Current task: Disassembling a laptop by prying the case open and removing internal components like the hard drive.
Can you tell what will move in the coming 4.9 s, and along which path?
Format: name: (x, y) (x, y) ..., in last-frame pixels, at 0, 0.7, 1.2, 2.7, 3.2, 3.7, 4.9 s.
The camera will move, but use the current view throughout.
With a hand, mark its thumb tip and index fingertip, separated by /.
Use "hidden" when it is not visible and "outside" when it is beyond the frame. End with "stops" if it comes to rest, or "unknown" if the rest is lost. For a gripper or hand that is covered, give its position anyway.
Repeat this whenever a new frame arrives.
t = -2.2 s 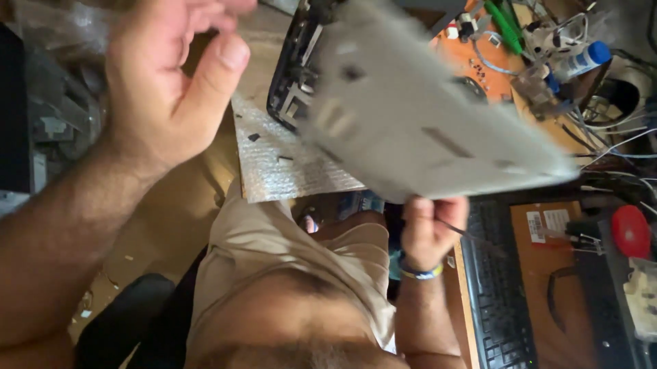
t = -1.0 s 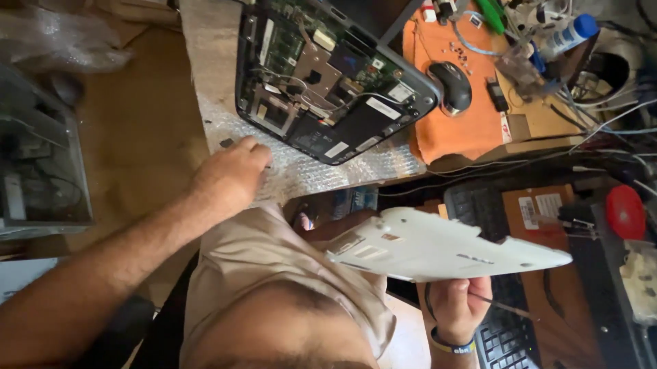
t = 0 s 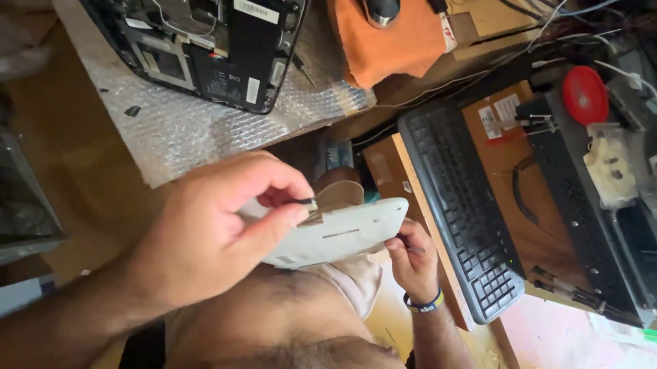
white laptop bottom cover with copper lining: (328, 234) (343, 232) (358, 220) (350, 226) hidden outside outside
thin metal pry tool: (413, 248) (420, 242) (429, 231) hidden hidden outside hidden
small black plastic fragment: (304, 202) (317, 206) (332, 192) (308, 216) hidden hidden hidden
left hand: (299, 207)/(306, 201) (312, 216)/(314, 208) (303, 201)/(306, 202) (303, 228)/(299, 222) unknown
right hand: (391, 242)/(389, 232) (395, 237)/(394, 228) (399, 230)/(402, 222) (399, 230)/(396, 221) unknown

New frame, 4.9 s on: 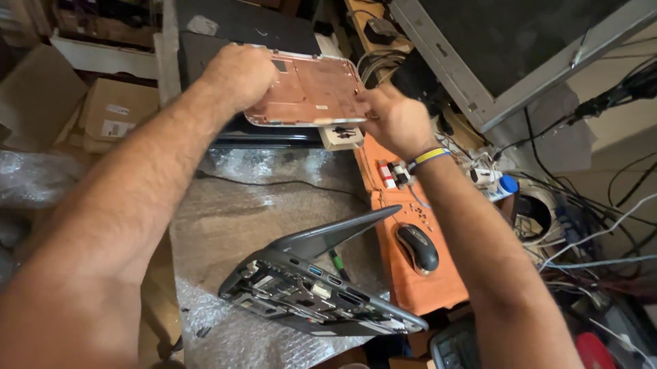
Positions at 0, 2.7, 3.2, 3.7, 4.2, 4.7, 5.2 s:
opened black laptop: (313, 287) (313, 287) (313, 287) (308, 281) (307, 253) (296, 298) outside

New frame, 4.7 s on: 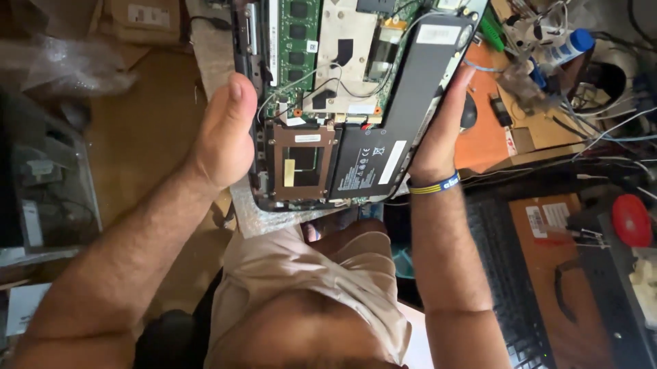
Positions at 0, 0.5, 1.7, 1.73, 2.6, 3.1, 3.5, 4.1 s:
opened black laptop: (344, 92) (330, 143) (308, 175) (309, 176) (307, 170) (307, 179) (324, 179) (316, 179)
left hand: (237, 88)/(267, 114) (232, 162)/(266, 175) (227, 185)/(253, 126) (227, 184)/(254, 124) (215, 180)/(249, 133) (226, 180)/(247, 128) (222, 185)/(252, 137) (229, 179)/(243, 134)
right hand: (478, 53)/(431, 31) (446, 102)/(396, 87) (408, 135)/(389, 129) (409, 134)/(389, 128) (408, 202)/(368, 186) (394, 230)/(367, 211) (395, 238)/(371, 225) (398, 235)/(373, 221)

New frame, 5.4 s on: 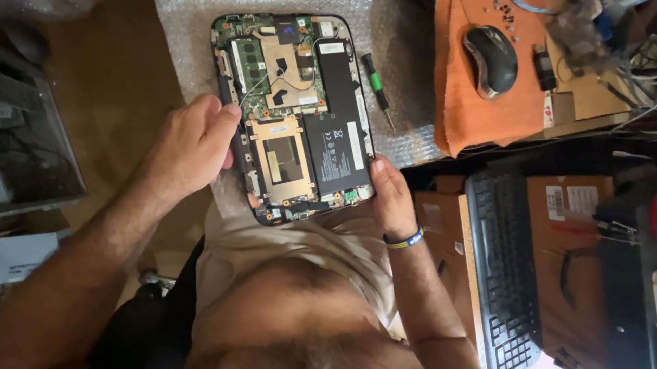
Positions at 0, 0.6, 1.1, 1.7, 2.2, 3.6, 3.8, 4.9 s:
green and black screwdriver: (377, 86) (377, 86) (375, 77) (395, 68) (360, 182) hidden hidden hidden
left hand: (235, 108)/(224, 140) (242, 106)/(232, 133) (230, 150)/(211, 160) (223, 176)/(215, 173) (253, 175)/(287, 148) (303, 190)/(306, 171) (380, 209)/(386, 180) (270, 185)/(281, 160)
right hand: (378, 159)/(359, 157) (360, 162)/(373, 151) (374, 102)/(385, 77) (396, 85)/(398, 67) (352, 191)/(388, 154) (328, 194)/(321, 177) (329, 188)/(342, 170) (314, 188)/(300, 177)

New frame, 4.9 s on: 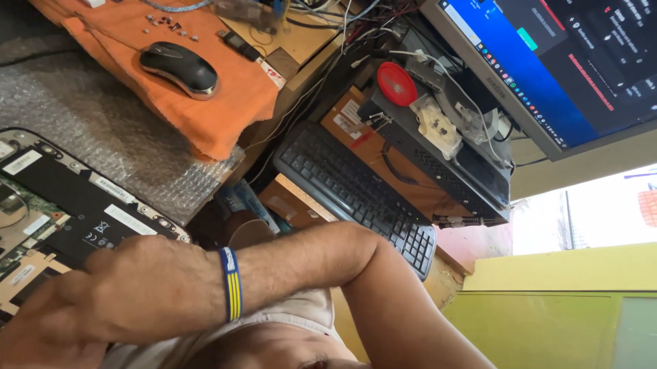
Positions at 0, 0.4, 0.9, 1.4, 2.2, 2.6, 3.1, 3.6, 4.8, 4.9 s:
green and black screwdriver: hidden hidden hidden (100, 287) (89, 303) (73, 295) (64, 288) (178, 234) (226, 217) (201, 240)
left hand: (100, 322)/(95, 288) (113, 305)/(106, 284) outside/(9, 316) (3, 350)/(24, 320) (19, 335)/(37, 316) (92, 309)/(69, 296) (67, 309)/(61, 303) (68, 118)/(56, 124) (40, 160)/(21, 178) (31, 222)/(17, 222)
right hand: (82, 314)/(54, 319) (89, 297)/(90, 291) (100, 307)/(105, 267) (110, 291)/(87, 298) (94, 295)/(81, 293) (80, 289)/(66, 281) (72, 288)/(63, 275) (188, 238)/(189, 225) (234, 229)/(241, 209) (206, 251)/(210, 230)

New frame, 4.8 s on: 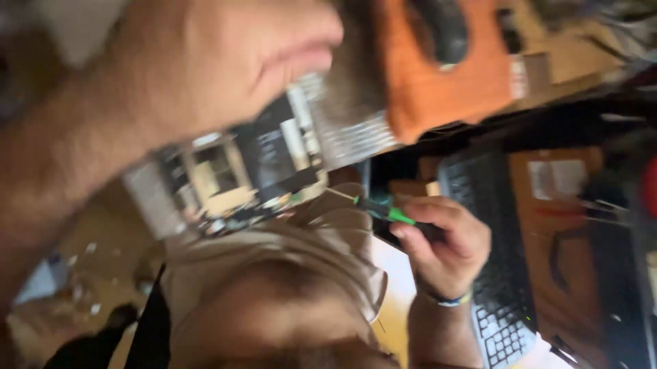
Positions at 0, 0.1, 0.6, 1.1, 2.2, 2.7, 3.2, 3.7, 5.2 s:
green and black screwdriver: (392, 213) (364, 225) (252, 229) (241, 229) (208, 222) (202, 229) (198, 222) hidden hidden
left hand: (303, 73)/(285, 84) (263, 124)/(259, 121) (169, 217)/(197, 194) (164, 217)/(185, 198) (218, 227)/(230, 208) (248, 229)/(224, 201) (224, 224)/(224, 215) (221, 221)/(228, 202) (182, 192)/(196, 189)
right hand: (393, 231)/(409, 216) (362, 239)/(378, 222) (260, 241)/(272, 221) (247, 240)/(259, 223) (195, 249)/(243, 217) (190, 250)/(227, 224) (194, 237)/(220, 215) (207, 210)/(193, 216) (218, 215)/(202, 223)

